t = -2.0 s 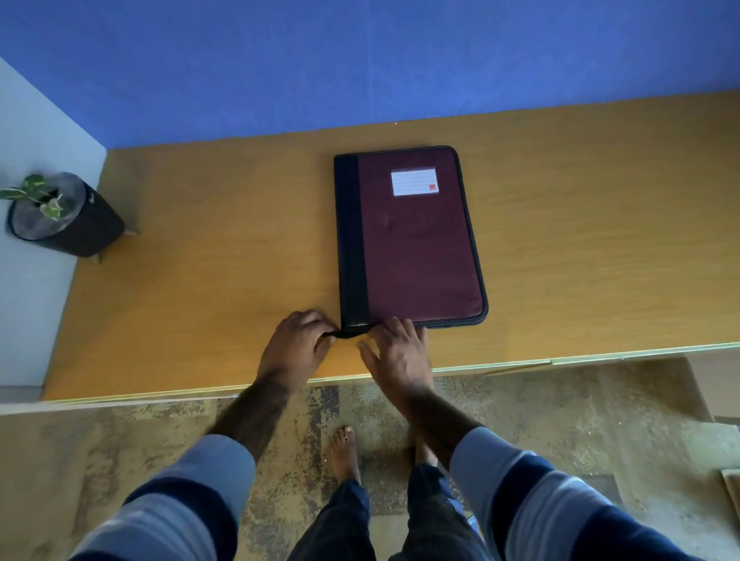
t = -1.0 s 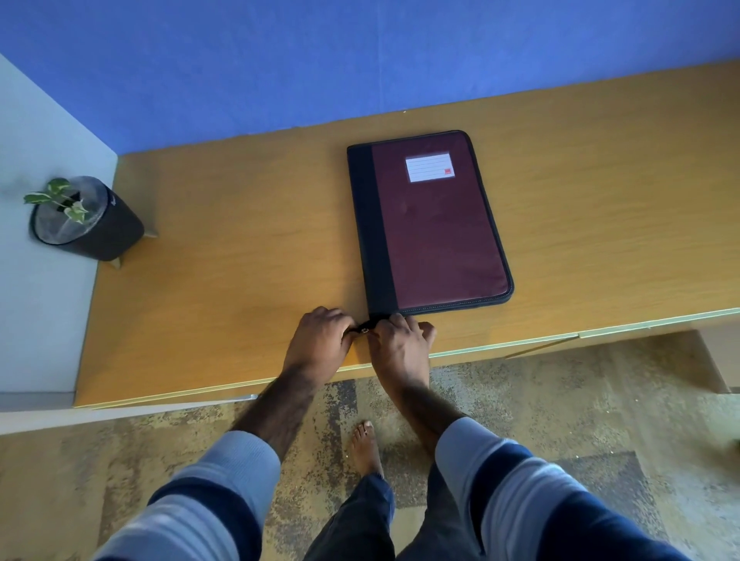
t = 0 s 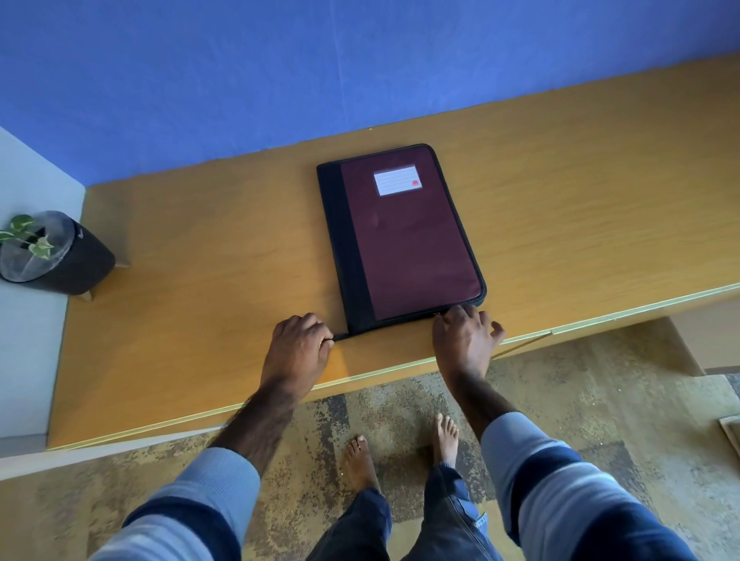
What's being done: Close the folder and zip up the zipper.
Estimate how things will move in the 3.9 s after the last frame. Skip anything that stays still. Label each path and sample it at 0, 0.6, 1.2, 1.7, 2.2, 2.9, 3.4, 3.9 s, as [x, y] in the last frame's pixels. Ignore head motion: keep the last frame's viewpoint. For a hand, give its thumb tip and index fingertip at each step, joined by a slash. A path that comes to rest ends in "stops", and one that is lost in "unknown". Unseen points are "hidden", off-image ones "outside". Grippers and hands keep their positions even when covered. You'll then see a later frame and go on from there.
maroon and black zippered folder: [399, 237] [399, 235] [404, 234] [405, 232] [404, 230] [404, 230] [405, 236] [415, 251]
left hand: [329, 343]/[327, 343] [376, 322]/[347, 281] [484, 298]/[458, 257] [483, 296]/[456, 259] [481, 300]/[465, 259] [484, 291]/[462, 255] [477, 310]/[462, 264] [489, 328]/[472, 285]
right hand: [442, 318]/[447, 326] [492, 299]/[494, 295] [492, 294]/[494, 294] [486, 270]/[490, 270] [486, 257]/[486, 259] [474, 218]/[474, 221] [464, 196]/[465, 193] [470, 177]/[469, 172]

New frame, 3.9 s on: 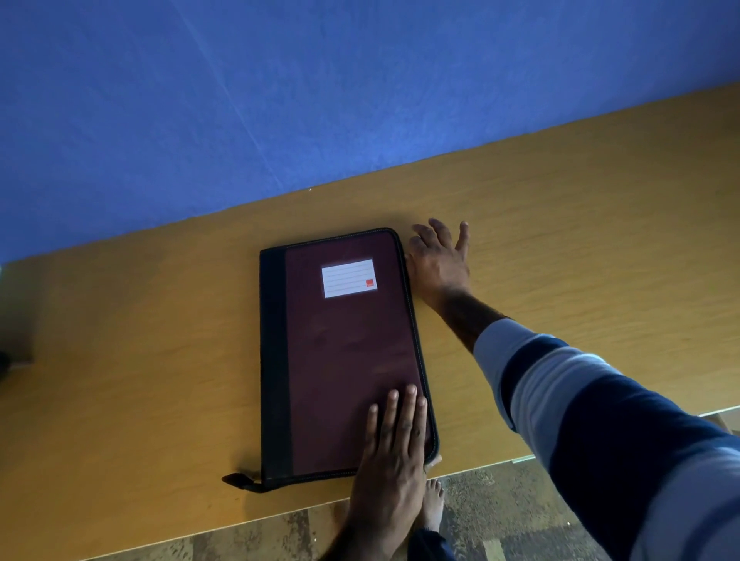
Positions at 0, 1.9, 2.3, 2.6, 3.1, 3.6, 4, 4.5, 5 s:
left hand: [431, 457]/[411, 400] [390, 231]/[391, 230] unknown
right hand: [417, 256]/[417, 247] [384, 244]/[418, 230] unknown

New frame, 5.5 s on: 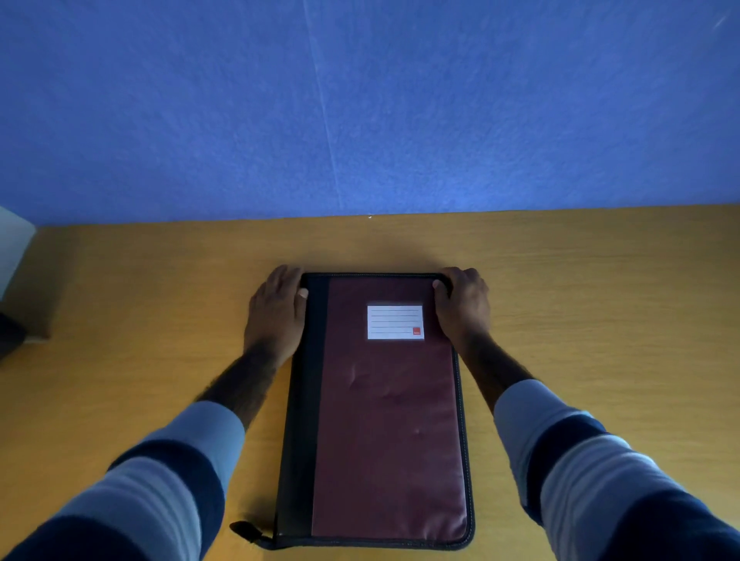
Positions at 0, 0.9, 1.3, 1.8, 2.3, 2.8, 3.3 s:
maroon and black zippered folder: [377, 399] [375, 401] [376, 402] [393, 344] [396, 326] [392, 322] [392, 322]
left hand: [298, 294]/[298, 271] [313, 417]/[283, 398] [319, 405]/[287, 389] [331, 343]/[304, 328] [332, 328]/[313, 314] [327, 323]/[307, 308] [327, 325]/[305, 308]
right hand: [441, 284]/[443, 275] [424, 399]/[468, 383] [442, 398]/[451, 384] [463, 336]/[470, 318] [464, 314]/[474, 300] [458, 309]/[465, 299] [455, 310]/[466, 299]

